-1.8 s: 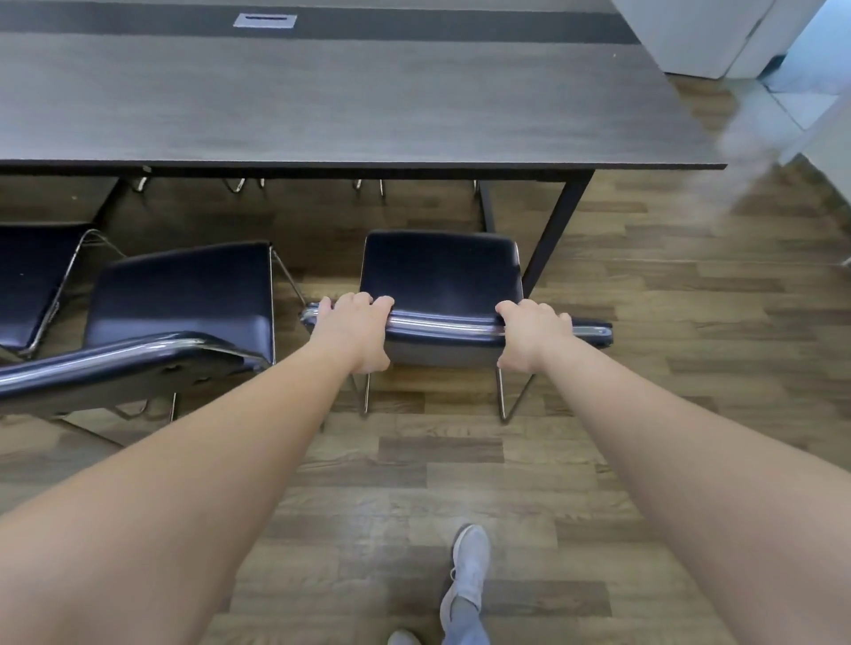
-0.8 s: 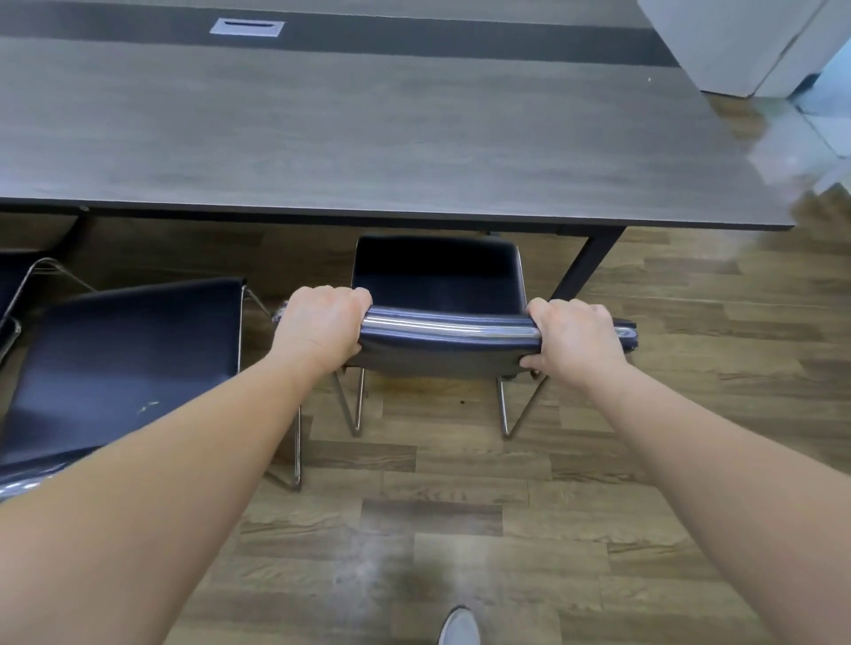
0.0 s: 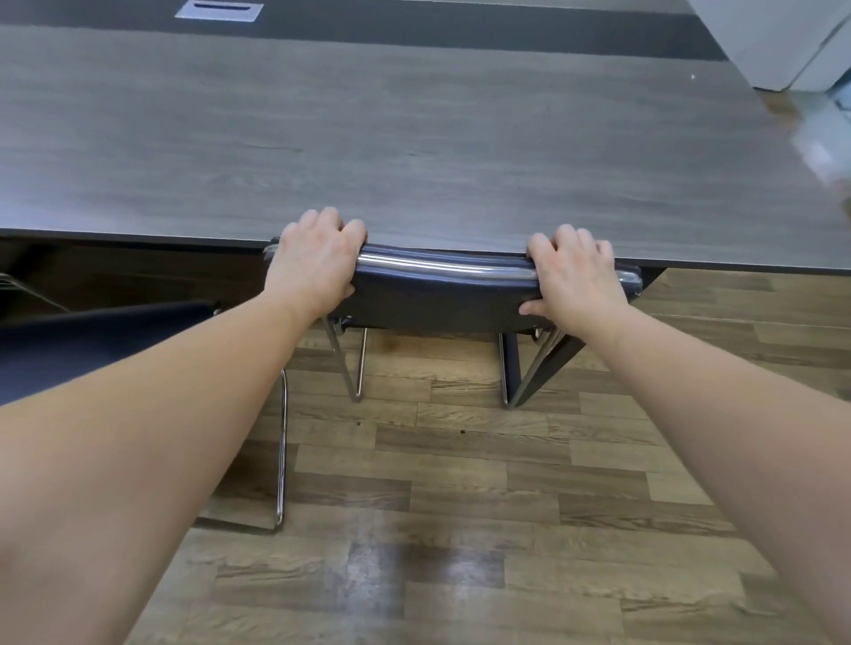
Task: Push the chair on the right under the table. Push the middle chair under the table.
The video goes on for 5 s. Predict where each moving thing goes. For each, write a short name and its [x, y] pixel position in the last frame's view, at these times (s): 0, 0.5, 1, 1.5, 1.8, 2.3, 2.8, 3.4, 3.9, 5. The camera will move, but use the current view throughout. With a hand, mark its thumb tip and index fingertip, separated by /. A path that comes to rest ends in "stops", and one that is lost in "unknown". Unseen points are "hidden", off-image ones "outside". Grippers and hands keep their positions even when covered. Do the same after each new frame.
black chair with chrome frame: [93, 348] [93, 348] [93, 348] [93, 348] [93, 348] [93, 348] outside outside outside [28, 277]
left hand: [348, 285]/[349, 240] [363, 275]/[364, 237] outside unknown
right hand: [520, 306]/[540, 256] [504, 298]/[529, 253] outside unknown

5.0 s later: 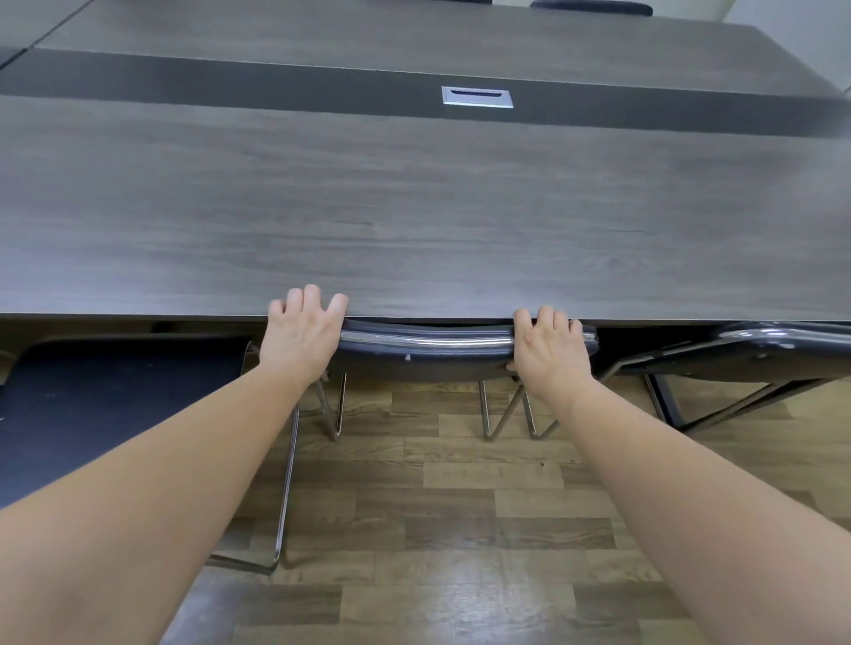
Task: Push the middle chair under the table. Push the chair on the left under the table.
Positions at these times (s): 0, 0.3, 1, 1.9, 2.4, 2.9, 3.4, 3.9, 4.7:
black chair with speckled seat: [106, 412] [106, 412] [106, 412] [106, 412] [106, 412] [106, 412] [76, 510] [59, 491] [103, 358]
left hand: [314, 339]/[324, 313] [323, 317]/[323, 294] unknown
right hand: [517, 354]/[529, 324] [493, 310]/[504, 300] unknown

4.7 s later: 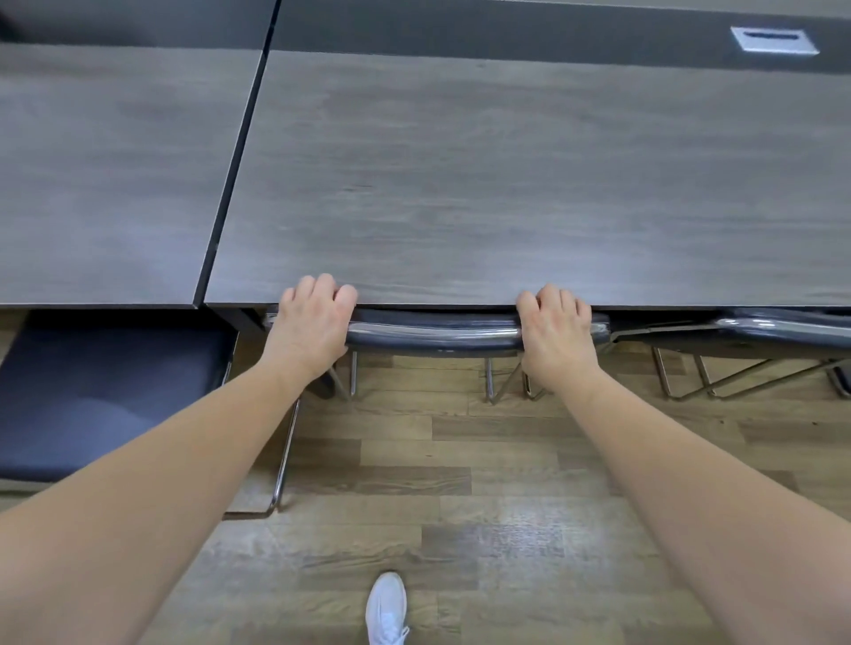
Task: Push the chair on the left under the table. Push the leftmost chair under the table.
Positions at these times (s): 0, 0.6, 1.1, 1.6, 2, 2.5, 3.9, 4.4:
black chair with chrome frame: [100, 399] [100, 399] [100, 399] [100, 399] [100, 399] [100, 399] [127, 407] [152, 339]
left hand: [326, 339]/[336, 314] [341, 339]/[349, 303] [53, 421]/[81, 416] unknown
right hand: [548, 342]/[534, 320] [522, 348]/[517, 311] [404, 427]/[406, 432] unknown

